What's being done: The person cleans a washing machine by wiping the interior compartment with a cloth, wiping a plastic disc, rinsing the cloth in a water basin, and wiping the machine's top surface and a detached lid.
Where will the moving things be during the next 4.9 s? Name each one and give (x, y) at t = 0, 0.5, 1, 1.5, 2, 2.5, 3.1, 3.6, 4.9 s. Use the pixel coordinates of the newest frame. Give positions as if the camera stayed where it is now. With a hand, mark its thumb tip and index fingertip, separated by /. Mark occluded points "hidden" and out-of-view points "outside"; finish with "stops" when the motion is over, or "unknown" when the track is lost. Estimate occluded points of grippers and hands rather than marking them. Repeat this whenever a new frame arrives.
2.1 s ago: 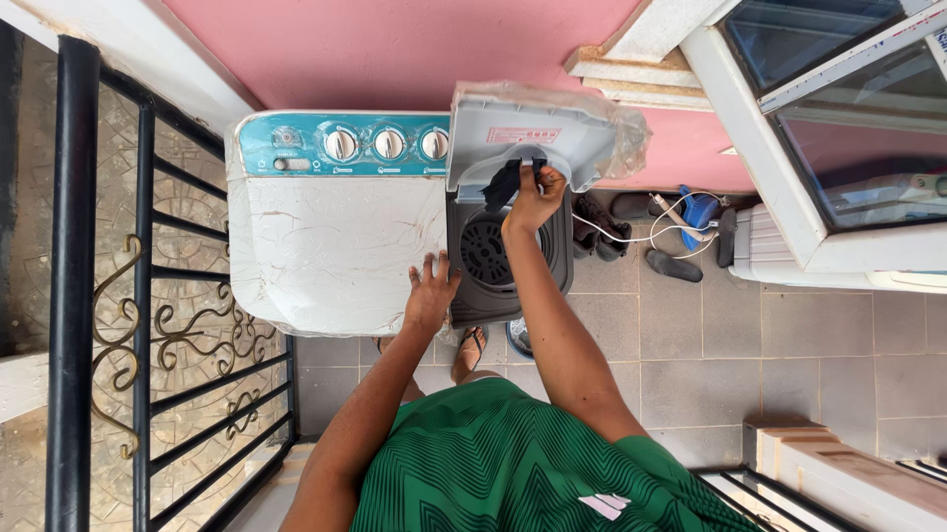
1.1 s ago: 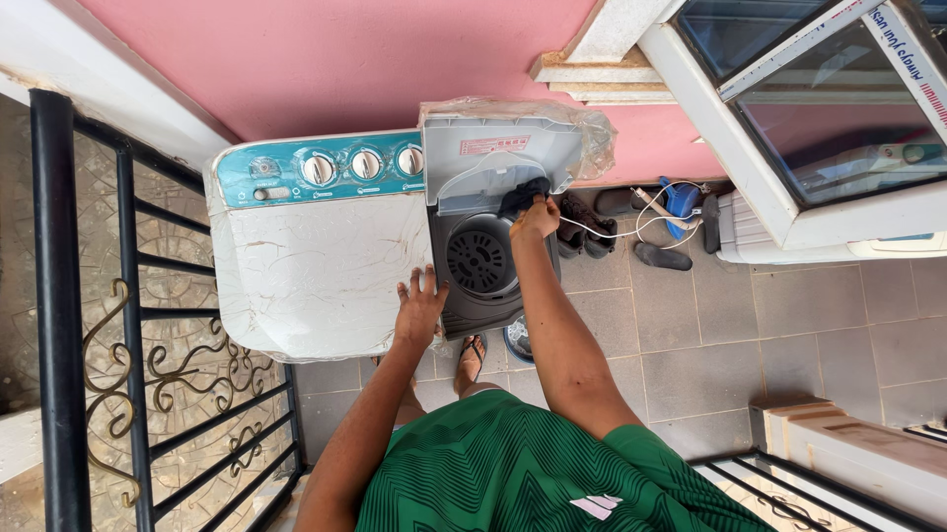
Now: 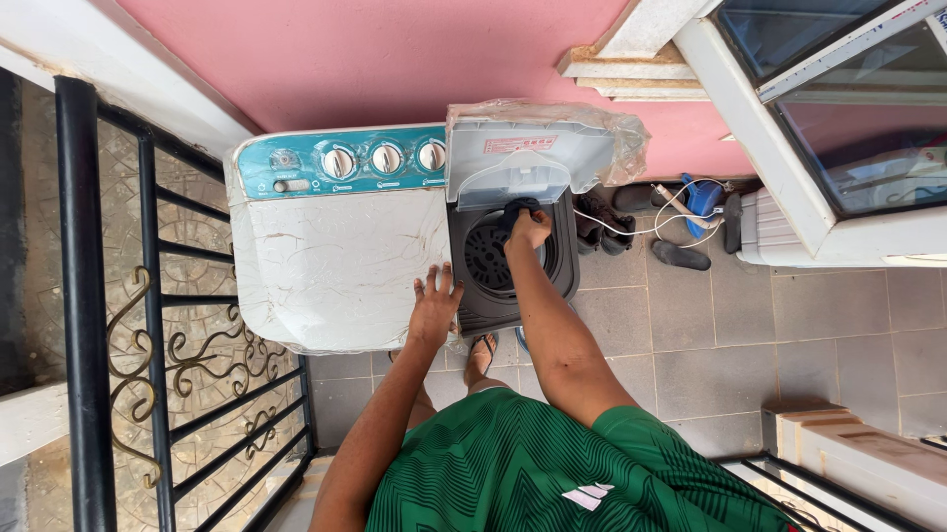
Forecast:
dark cleaning cloth: (516, 211) (468, 219) (478, 281) (465, 223) (482, 285) (466, 268) (540, 279) (485, 299) (546, 251)
left hand: (447, 328)/(459, 279) (446, 328)/(458, 281) (449, 328)/(459, 278) (448, 324)/(456, 275) (451, 324)/(462, 260) (451, 325)/(457, 259) stops
right hand: (525, 209)/(533, 213) (468, 224)/(476, 216) (475, 296)/(482, 278) (459, 225)/(470, 221) (485, 300)/(486, 284) (465, 274)/(464, 259) (542, 288)/(540, 279) (490, 311)/(487, 298) (546, 262)/(550, 251)

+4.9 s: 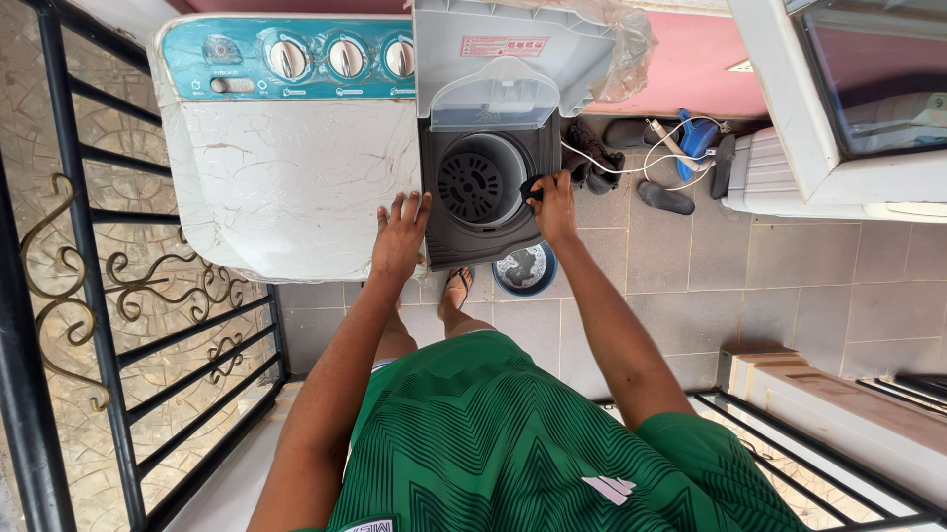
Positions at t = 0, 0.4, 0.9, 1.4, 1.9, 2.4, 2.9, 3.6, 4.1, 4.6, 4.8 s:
dark cleaning cloth: (531, 189) (541, 185) (534, 145) (540, 195) (533, 145) (491, 147) (443, 154) (465, 149) (438, 184) (436, 190) (443, 173)
right hand: (530, 202)/(535, 190) (536, 193)/(545, 183) (537, 162)/(537, 143) (531, 218)/(534, 193) (527, 174)/(531, 140) (482, 164)/(493, 137) (443, 176)/(436, 144) (460, 161)/(464, 129) (443, 190)/(441, 177) (440, 193)/(435, 179) (442, 181)/(442, 167)

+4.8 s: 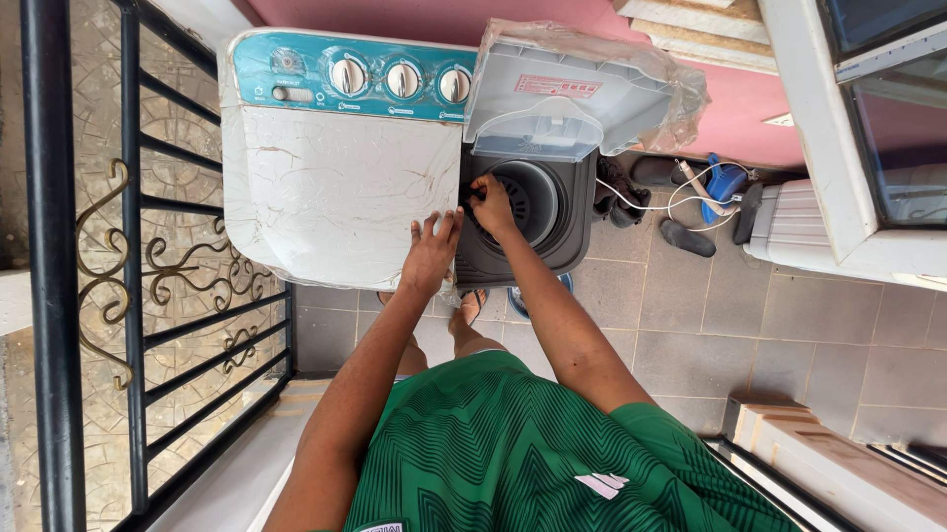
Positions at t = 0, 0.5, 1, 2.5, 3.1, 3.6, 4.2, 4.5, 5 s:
dark cleaning cloth: (475, 194) (511, 247) (496, 251) (559, 184) (520, 241) (516, 229) (481, 188) (479, 187) (491, 228)
right hand: (473, 201)/(475, 188) (521, 265)/(515, 252) (509, 261)/(488, 237) (578, 221)/(573, 187) (505, 257)/(512, 251) (498, 242)/(508, 237) (476, 182)/(469, 188) (475, 183)/(483, 178) (475, 204)/(478, 211)

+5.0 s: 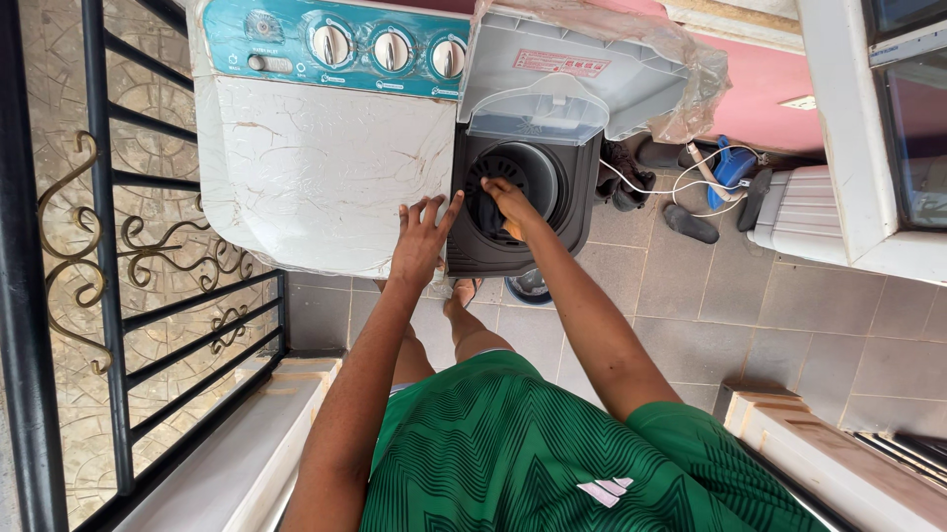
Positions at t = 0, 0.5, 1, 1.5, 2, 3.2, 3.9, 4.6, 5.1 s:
dark cleaning cloth: (491, 211) (484, 212) (552, 187) (483, 183) (506, 158) (486, 221) (556, 153) (479, 200) (483, 218)
left hand: (437, 266)/(457, 193) (437, 264)/(459, 194) (438, 264)/(459, 195) (437, 262)/(459, 193) (436, 263)/(456, 192) (436, 239)/(446, 167) (432, 227)/(447, 163) stops
right hand: (476, 186)/(479, 193) (476, 209)/(481, 206) (553, 203)/(550, 197) (472, 191)/(479, 184) (514, 154)/(522, 151) (492, 233)/(484, 213) (556, 177)/(553, 171) (469, 181)/(474, 174) (473, 219)/(475, 208)

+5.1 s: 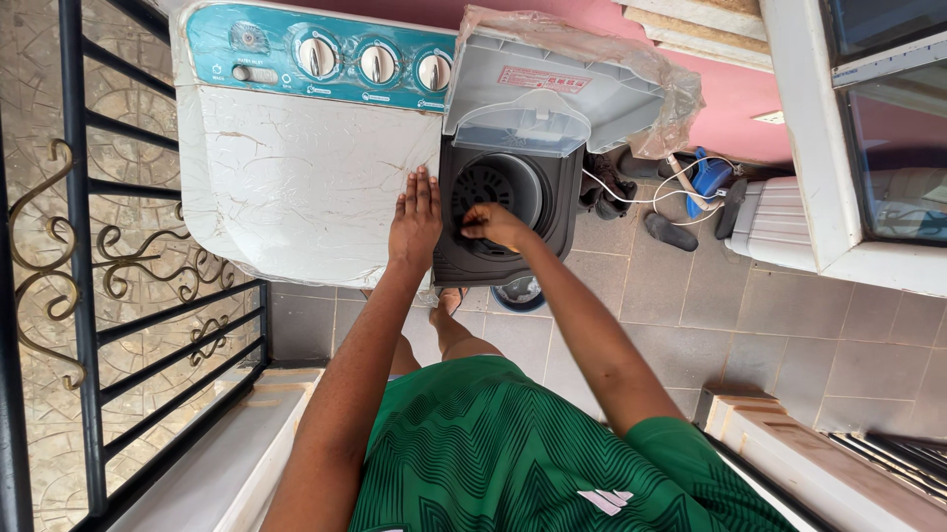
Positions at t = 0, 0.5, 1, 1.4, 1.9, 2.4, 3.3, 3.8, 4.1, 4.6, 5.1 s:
dark cleaning cloth: (472, 226) (467, 189) (492, 172) (478, 216) (463, 185) (527, 228) (549, 214) (550, 218) (551, 217) (562, 225) (562, 227)
perforated plastic disc: (482, 194) (482, 194) (482, 194) (482, 194) (482, 194) (482, 194) (482, 194) (490, 201) (499, 192) (518, 201) (527, 208)
left hand: (421, 230)/(432, 174) (424, 231)/(434, 175) (422, 229)/(436, 173) (420, 229)/(432, 172) (420, 237)/(434, 175) (421, 229)/(432, 173) (487, 235)/(488, 218) (491, 221)/(487, 203) (491, 222)/(486, 201) (527, 201)/(507, 205) (495, 213)/(492, 209)
right hand: (462, 227)/(464, 216) (463, 197)/(469, 181) (499, 167)/(509, 161) (476, 224)/(471, 211) (456, 189)/(464, 190) (536, 238)/(540, 234) (556, 213)/(559, 221) (557, 217)/(559, 226) (561, 213)/(561, 220) (576, 213)/(577, 229) (578, 213)/(575, 231)

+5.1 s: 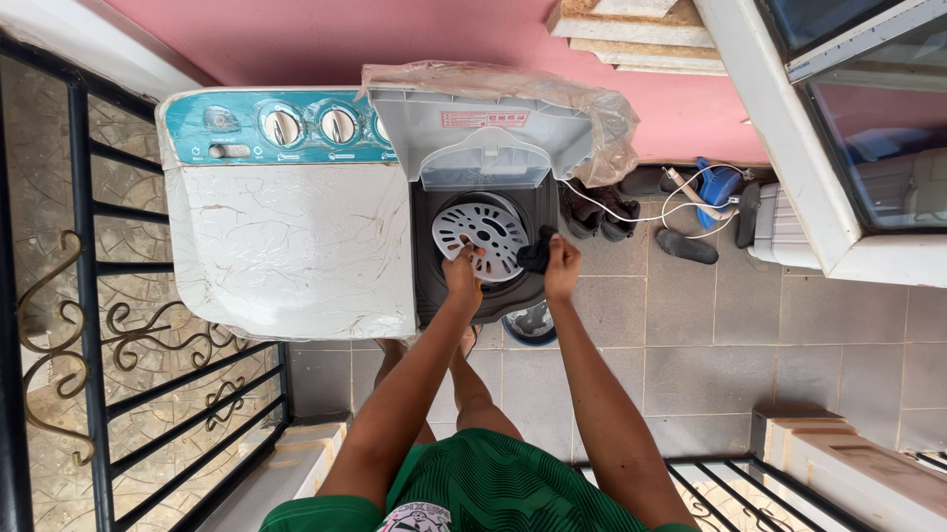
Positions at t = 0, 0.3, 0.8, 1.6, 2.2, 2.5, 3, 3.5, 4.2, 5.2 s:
dark cleaning cloth: (536, 253) (565, 275) (387, 317) (316, 321) (426, 242) (290, 315) (320, 264) (280, 331) (316, 272) (296, 279)
perforated plastic disc: (479, 241) (465, 277) (453, 334) (391, 337) (311, 392) (344, 334) (311, 333) (315, 310) (307, 346) (327, 344)
left hand: (469, 247)/(467, 244) (425, 265)/(441, 266) (360, 299)/(431, 275) (304, 296)/(388, 259) (252, 308)/(364, 296) (253, 283)/(359, 266) (273, 282)/(360, 262) (225, 271)/(326, 243) (270, 295)/(336, 254) (272, 289)/(339, 252)
right hand: (549, 238)/(549, 255) (599, 256)/(581, 253) (393, 334)/(411, 310) (302, 329)/(318, 322) (422, 223)/(437, 235) (279, 325)/(297, 323) (325, 282)/(314, 264) (280, 353)/(269, 338) (314, 287)/(309, 269) (302, 299)/(295, 280)

